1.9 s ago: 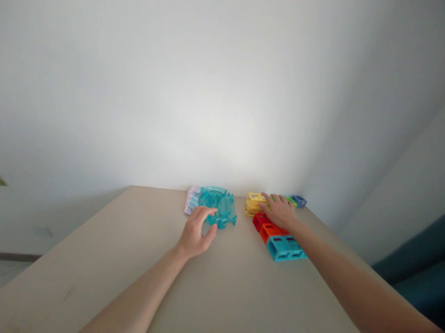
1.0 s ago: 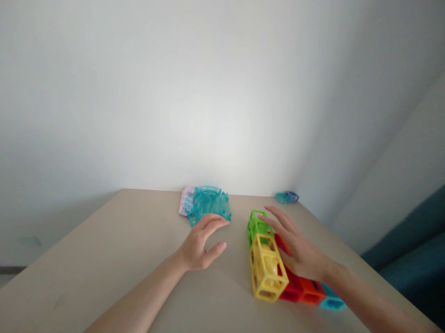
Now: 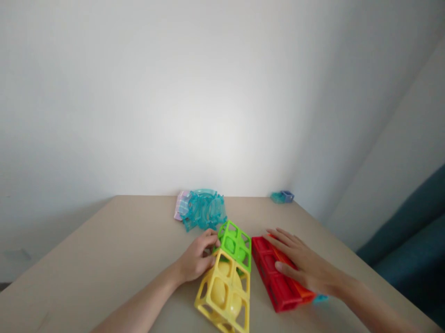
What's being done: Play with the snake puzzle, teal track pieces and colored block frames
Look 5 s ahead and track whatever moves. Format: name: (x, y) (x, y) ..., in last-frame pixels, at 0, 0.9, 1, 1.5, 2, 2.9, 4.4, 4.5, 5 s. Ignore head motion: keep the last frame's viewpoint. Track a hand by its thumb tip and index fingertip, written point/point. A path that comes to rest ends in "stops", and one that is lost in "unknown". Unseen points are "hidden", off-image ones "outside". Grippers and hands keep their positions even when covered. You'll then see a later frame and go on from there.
multicolored block frame assembly: (256, 273) (185, 281) (180, 281) (168, 283) (165, 279) (172, 276) (161, 269) (157, 270) (147, 275)
small yellow and green block frame strip: hidden hidden hidden hidden hidden (96, 321) (135, 225) (136, 227) (140, 227)
left hand: (223, 258)/(220, 257) (156, 278)/(161, 273) (147, 269)/(157, 264) (114, 310)/(127, 291) (120, 304)/(131, 277) (98, 301)/(115, 283) (136, 222)/(136, 226) (136, 225)/(135, 228) (131, 228)/(130, 233)
right hand: (276, 264)/(264, 236) (196, 269)/(204, 242) (188, 266)/(197, 241) (200, 247)/(194, 243) outside/(125, 257) outside/(124, 258) outside/(88, 309) outside/(81, 322) outside

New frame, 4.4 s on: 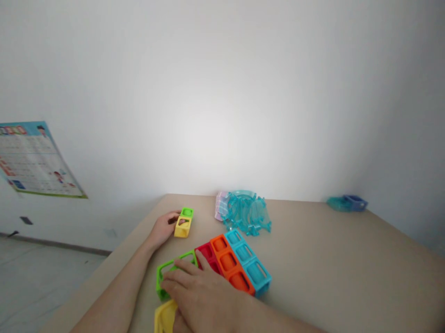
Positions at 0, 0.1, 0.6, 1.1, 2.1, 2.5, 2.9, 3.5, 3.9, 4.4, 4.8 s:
multicolored block frame assembly: (212, 268) (208, 269) (201, 272) (196, 274) (195, 281) (188, 278) stops
left hand: (185, 219)/(185, 222) (185, 221)/(184, 224) (181, 224)/(180, 228) (190, 229)/(197, 221) (185, 216)/(184, 214) (186, 218)/(188, 216) (188, 227)/(192, 215) (184, 253)/(199, 228) (178, 263)/(196, 229) (179, 259)/(195, 227) (176, 258)/(193, 227)
right hand: (168, 327)/(159, 291) (167, 330)/(155, 301) outside outside (178, 327)/(165, 284) outside/(156, 290) outside/(160, 285) (181, 325)/(167, 302) (180, 319)/(172, 296) (184, 316)/(175, 294) (186, 316)/(178, 294)

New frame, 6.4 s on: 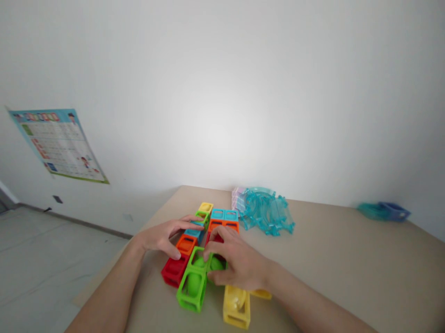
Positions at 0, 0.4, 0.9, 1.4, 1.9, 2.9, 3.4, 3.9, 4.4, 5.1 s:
multicolored block frame assembly: (214, 254) (213, 251) (209, 248) (204, 246) (201, 247) (200, 247) (199, 246) (199, 246) (200, 242) (203, 241)
small yellow and green block frame strip: (204, 211) (204, 211) (202, 210) (191, 208) stops
left hand: (179, 261)/(203, 230) (190, 255)/(207, 228) (199, 250)/(210, 231) (185, 242)/(205, 233) (189, 244)/(208, 240) (202, 252)/(207, 240) (202, 250)/(207, 240) (201, 244)/(208, 240) (201, 235)/(207, 239) (201, 240)/(208, 236)
right hand: (212, 280)/(205, 262) (210, 271)/(205, 241) (208, 275)/(213, 229) (212, 263)/(218, 242) (211, 263)/(211, 257) (221, 324)/(220, 273) (231, 328)/(243, 297) (207, 299)/(207, 256) (200, 303)/(196, 270) (234, 283)/(234, 266)

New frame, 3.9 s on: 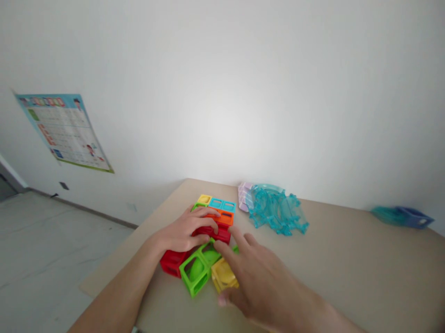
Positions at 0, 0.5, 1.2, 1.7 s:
right hand: (218, 296)/(217, 252) (210, 298)/(206, 265) (246, 281)/(246, 264) (215, 283)/(222, 264)

